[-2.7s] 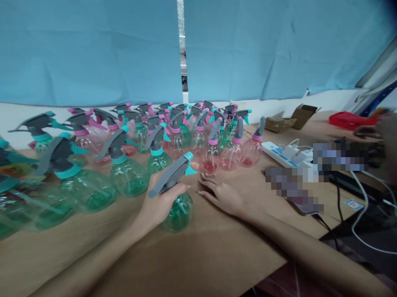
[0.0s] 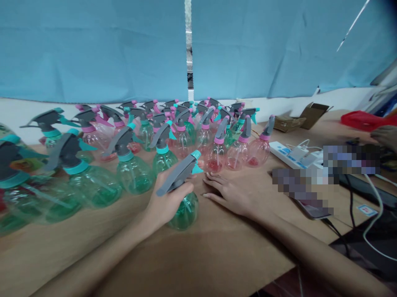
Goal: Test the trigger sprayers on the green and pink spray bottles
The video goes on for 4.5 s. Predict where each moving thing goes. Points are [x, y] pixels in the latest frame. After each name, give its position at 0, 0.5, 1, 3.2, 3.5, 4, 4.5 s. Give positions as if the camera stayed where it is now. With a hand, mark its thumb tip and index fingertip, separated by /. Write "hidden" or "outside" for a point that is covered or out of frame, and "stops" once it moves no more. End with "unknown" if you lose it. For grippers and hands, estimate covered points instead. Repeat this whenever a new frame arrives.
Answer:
green spray bottle with teal trigger: [182, 202] [182, 202] hidden hidden [181, 202] [184, 201] [195, 182]
left hand: [191, 183]/[196, 177] [189, 183]/[190, 183] unknown

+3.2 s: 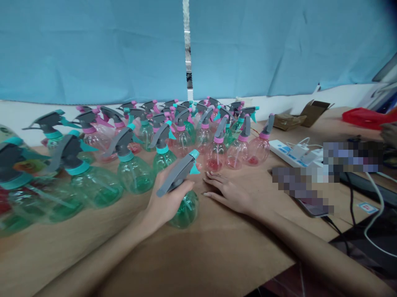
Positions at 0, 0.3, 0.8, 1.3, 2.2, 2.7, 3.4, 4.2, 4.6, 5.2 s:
green spray bottle with teal trigger: hidden [181, 201] [184, 200] [196, 182] [195, 161] [192, 158] [192, 153] stops
pink spray bottle with gray head: [216, 152] [216, 152] [216, 152] [216, 152] [216, 152] [216, 152] [216, 152] [216, 152] [214, 152] [220, 178]
right hand: [206, 196]/[202, 180] [206, 196]/[203, 179] [206, 196]/[202, 180] [210, 201]/[204, 180] [190, 176]/[200, 157] [190, 170]/[198, 152] [189, 172]/[201, 145] [216, 155]/[225, 147] [209, 149]/[222, 138] [213, 179]/[224, 168]

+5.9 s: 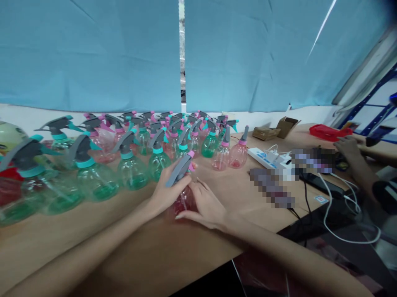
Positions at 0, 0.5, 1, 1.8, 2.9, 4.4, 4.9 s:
pink spray bottle with gray head: [184, 197] [183, 191] [182, 188] stops
right hand: [176, 218]/[183, 184] [203, 185]/[200, 183] [200, 184]/[195, 181] [199, 186]/[195, 179] [199, 190]/[194, 180] [202, 182]/[200, 186] [202, 183]/[201, 186]

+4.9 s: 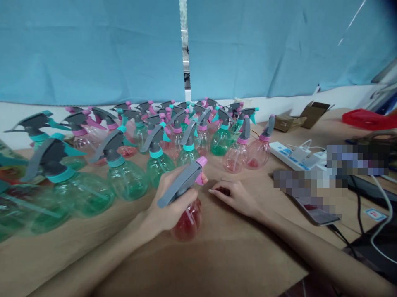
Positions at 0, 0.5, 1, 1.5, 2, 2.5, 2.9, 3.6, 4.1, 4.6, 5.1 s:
left hand: [194, 189]/[201, 189] [193, 189]/[200, 188] [194, 186]/[204, 179] [197, 185]/[202, 178] [196, 184]/[198, 183] [194, 187]/[198, 185] [193, 186]/[197, 187] [194, 186]/[199, 188] [194, 184]/[199, 181] stops
right hand: [213, 191]/[211, 194] [214, 191]/[212, 194] [211, 198]/[207, 193] [208, 203]/[202, 189] [209, 203]/[202, 188] [209, 203]/[203, 187] [209, 204]/[203, 187] [209, 204]/[203, 187] [209, 203]/[203, 187] [210, 204]/[203, 187] [214, 201]/[206, 187]

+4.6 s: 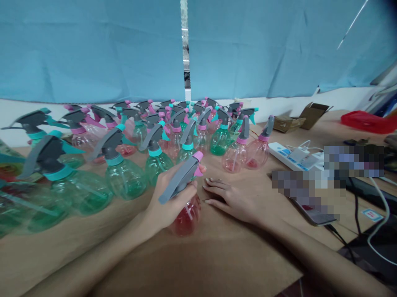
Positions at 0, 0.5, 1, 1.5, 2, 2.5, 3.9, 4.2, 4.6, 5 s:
right hand: [208, 204]/[202, 187] [212, 201]/[205, 187] [215, 197]/[204, 186] [213, 199]/[204, 187] [213, 200]/[205, 187] [213, 201]/[205, 186] [213, 202]/[205, 186] [213, 202]/[206, 186] [212, 202]/[205, 187] [211, 213]/[203, 188]

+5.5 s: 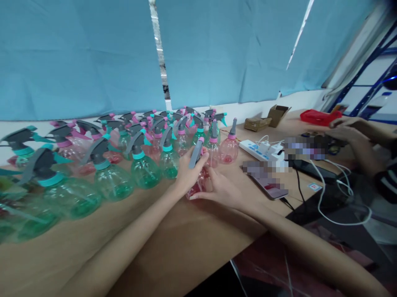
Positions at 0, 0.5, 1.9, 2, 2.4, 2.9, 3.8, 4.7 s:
pink spray bottle with gray head: [197, 177] [196, 168] [191, 154] stops
pink spray bottle with gray head: [213, 150] [213, 150] [210, 151] [211, 152] [215, 162] [194, 188] [156, 204] [154, 203]
left hand: [207, 154]/[207, 152] [209, 149]/[203, 136] [200, 189]/[201, 183] [201, 188]/[202, 183] [206, 177]/[205, 174] [205, 173]/[198, 155] [159, 182]/[167, 170] [160, 182]/[162, 180]
right hand: [193, 198]/[198, 167] [192, 182]/[200, 162] [211, 148]/[218, 136] [209, 149]/[216, 137] [213, 160]/[218, 152] [185, 198]/[198, 180] [192, 200]/[188, 184] [190, 199]/[186, 183]

